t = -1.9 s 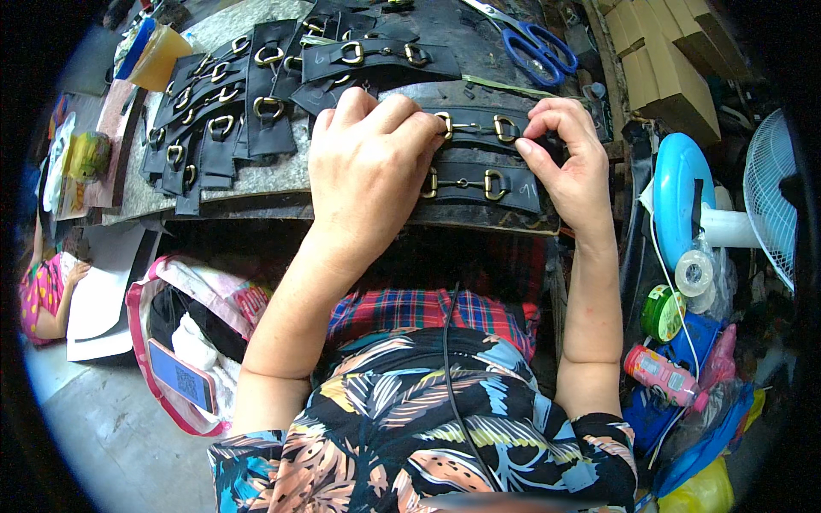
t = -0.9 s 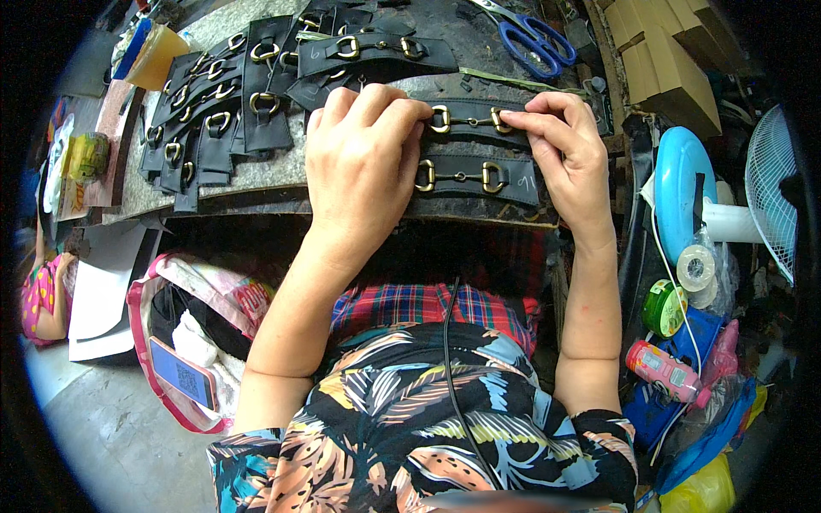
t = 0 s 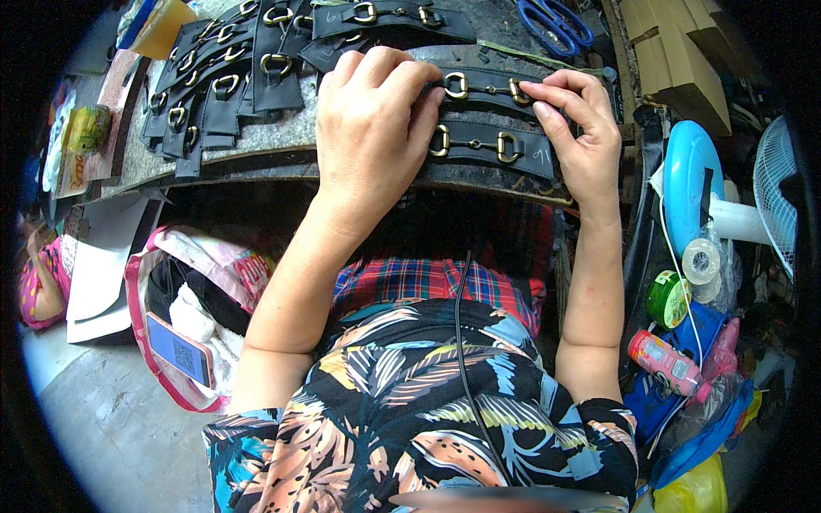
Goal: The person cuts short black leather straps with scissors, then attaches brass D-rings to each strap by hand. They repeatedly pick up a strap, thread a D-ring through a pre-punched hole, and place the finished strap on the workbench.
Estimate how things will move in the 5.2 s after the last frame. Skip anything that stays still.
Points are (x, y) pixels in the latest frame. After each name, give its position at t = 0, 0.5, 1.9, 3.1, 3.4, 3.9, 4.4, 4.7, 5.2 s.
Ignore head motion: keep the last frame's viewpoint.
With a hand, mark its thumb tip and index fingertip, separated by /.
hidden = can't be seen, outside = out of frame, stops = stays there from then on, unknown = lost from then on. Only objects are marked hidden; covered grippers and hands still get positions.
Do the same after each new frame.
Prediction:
left hand: (433, 93)/(434, 79) (433, 97)/(435, 77) (432, 97)/(440, 62) (446, 153)/(446, 126) (447, 153)/(447, 122) (447, 157)/(445, 125) (451, 159)/(446, 125) (450, 158)/(447, 126) (451, 156)/(455, 129)

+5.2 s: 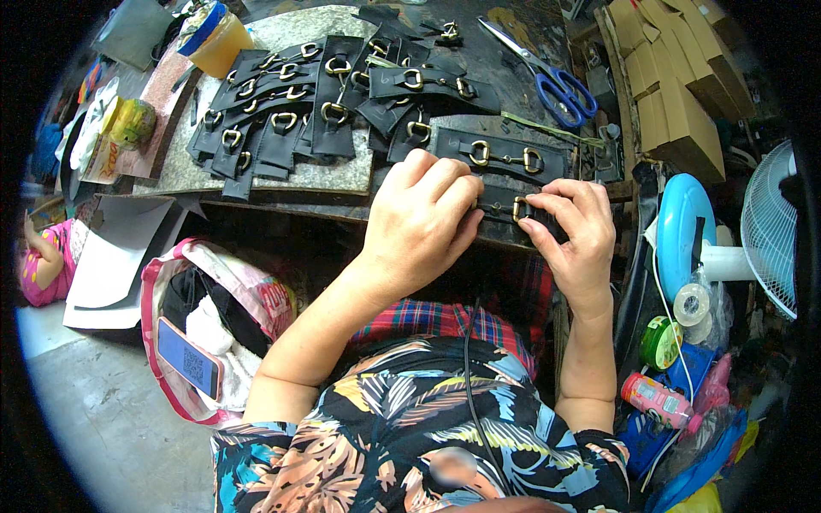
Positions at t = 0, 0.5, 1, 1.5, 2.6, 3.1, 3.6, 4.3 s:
black leather strap with brass horsebit buckle: (504, 156) (504, 156) (504, 156) (504, 156) (504, 156) (506, 152) (563, 85) (543, 58)
brass horsebit buckle with black leather tabs: (449, 33) (449, 33) (452, 42) (502, 44) (519, 99) stops
left hand: (471, 212)/(478, 189) (475, 209)/(480, 187) (475, 214)/(482, 190) (476, 216)/(484, 191) (466, 204)/(472, 190) (465, 204)/(472, 191) (439, 208)/(457, 185) (447, 207)/(464, 189)
right hand: (525, 222)/(536, 199) (542, 137)/(546, 124) (459, 42)/(447, 30) (513, 37)/(501, 32) (531, 159)/(529, 129) (525, 166)/(526, 146) (596, 111)/(597, 100) (571, 71)/(577, 65)

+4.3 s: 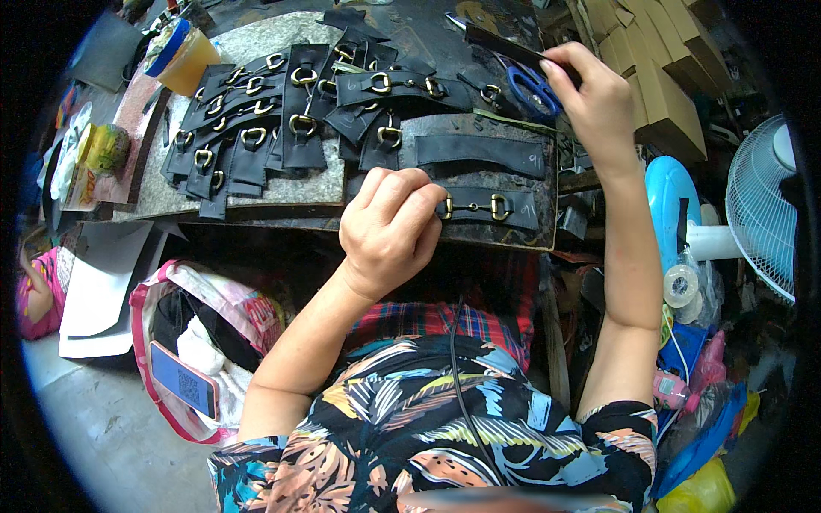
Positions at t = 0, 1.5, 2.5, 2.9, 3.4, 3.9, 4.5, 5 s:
black leather strap with brass horsebit buckle: (513, 51) hidden (493, 70) stops
black leather strap with brass horsebit buckle: (408, 85) (444, 73) (490, 164) (489, 159) stops
left hand: (423, 210)/(439, 191) (427, 207)/(438, 187) (440, 191)/(449, 162) (426, 188)/(446, 164) (401, 185)/(423, 152) (410, 177)/(429, 133) (432, 180)/(434, 161) (428, 179)/(433, 162)
right hand: (544, 62)/(550, 56) (489, 90)/(467, 46) (524, 169)/(519, 140) (523, 171)/(519, 149) (525, 167)/(511, 154) (521, 166)/(510, 154) (520, 168)/(504, 157) (536, 192)/(529, 173)

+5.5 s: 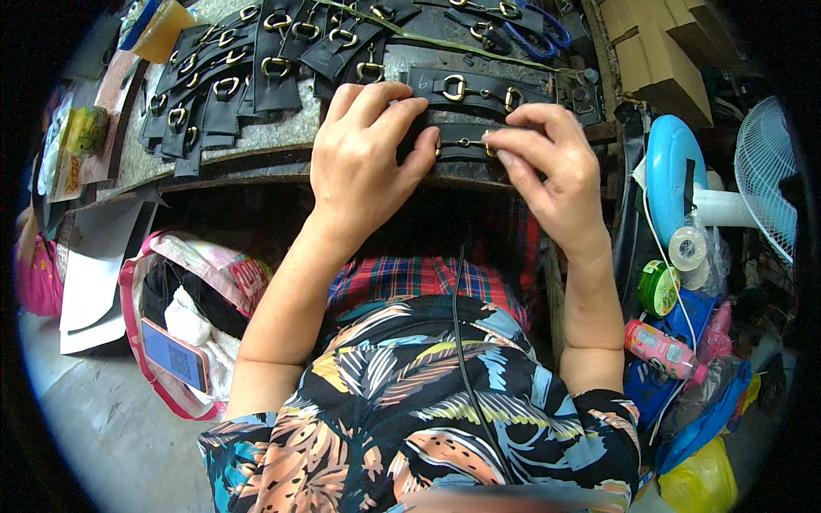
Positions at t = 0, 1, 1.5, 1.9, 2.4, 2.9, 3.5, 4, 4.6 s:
black leather strap with brass horsebit buckle: (464, 142) (464, 141) (464, 141) (464, 141) (464, 141) (463, 141) (474, 154) (369, 26) outside
black leather strap with brass horsebit buckle: (484, 94) (481, 94) (481, 94) (481, 93) (483, 94) (487, 83) (474, 139) (369, 15) outside
right hand: (504, 151)/(496, 131) (513, 120)/(500, 98) (511, 116)/(503, 98) (510, 115)/(502, 96) (503, 143)/(496, 120) (517, 120)/(512, 73) (500, 167)/(487, 116) (527, 27)/(524, 8) (527, 49)/(524, 34)

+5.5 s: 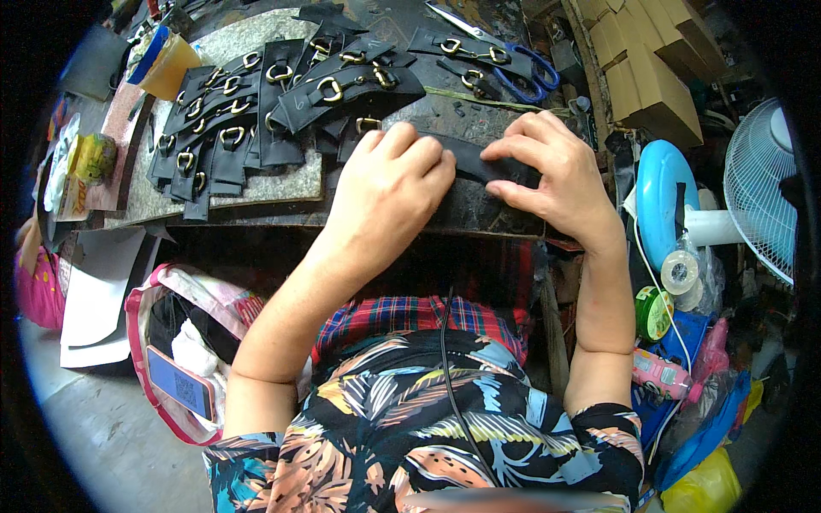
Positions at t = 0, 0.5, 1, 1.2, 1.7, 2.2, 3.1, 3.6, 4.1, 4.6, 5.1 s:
plain black leather strap: (471, 159) (468, 163) (469, 169) (469, 169) (469, 169) (463, 165) (458, 161) (459, 162) (467, 173) (477, 180) (477, 180)
brass horsebit buckle with black leather tabs: (473, 81) (475, 80) (484, 171) (468, 165) (458, 158) (457, 160) (464, 164) (465, 165) (470, 176) (470, 178) (473, 165)
left hand: (436, 183)/(443, 163) (422, 184)/(445, 163) (469, 197)/(488, 133) (453, 187)/(465, 147) (408, 156)/(423, 138) (405, 156)/(424, 112) (398, 174)/(407, 155) (410, 170)/(420, 125) (423, 194)/(426, 159) (455, 180)/(455, 169) (460, 176)/(463, 161)
right hand: (501, 178)/(501, 150) (480, 84)/(490, 68) (496, 189)/(496, 161) (503, 172)/(497, 148) (499, 180)/(504, 163) (518, 189)/(524, 161) (507, 178)/(510, 166) (506, 182)/(517, 164) (515, 183)/(523, 169) (498, 182)/(501, 160) (483, 178)/(485, 160)

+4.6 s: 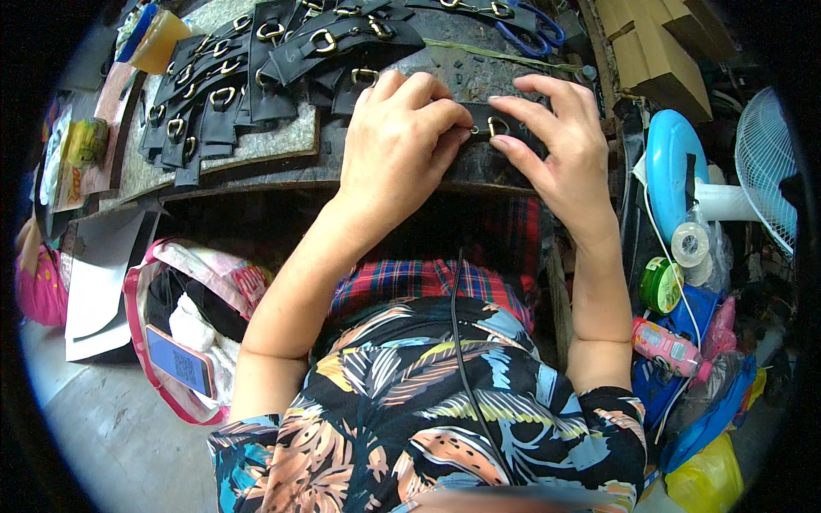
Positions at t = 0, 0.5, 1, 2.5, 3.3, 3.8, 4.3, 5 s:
brass horsebit buckle with black leather tabs: (475, 130) (478, 114) (494, 106) (494, 112) (480, 112) (482, 109) (469, 116) (505, 128)
left hand: (458, 134)/(458, 122) (464, 128)/(466, 111) (483, 114)/(490, 101) (480, 125)/(492, 96) (467, 134)/(471, 104) (449, 125)/(464, 99) (405, 123)/(422, 103) (495, 144)/(499, 111)
right hand: (504, 136)/(507, 113) (488, 131)/(489, 112) (487, 127)/(482, 114) (503, 120)/(509, 98) (514, 132)/(515, 117) (521, 113)/(510, 103) (515, 121)/(513, 115) (518, 135)/(521, 123)

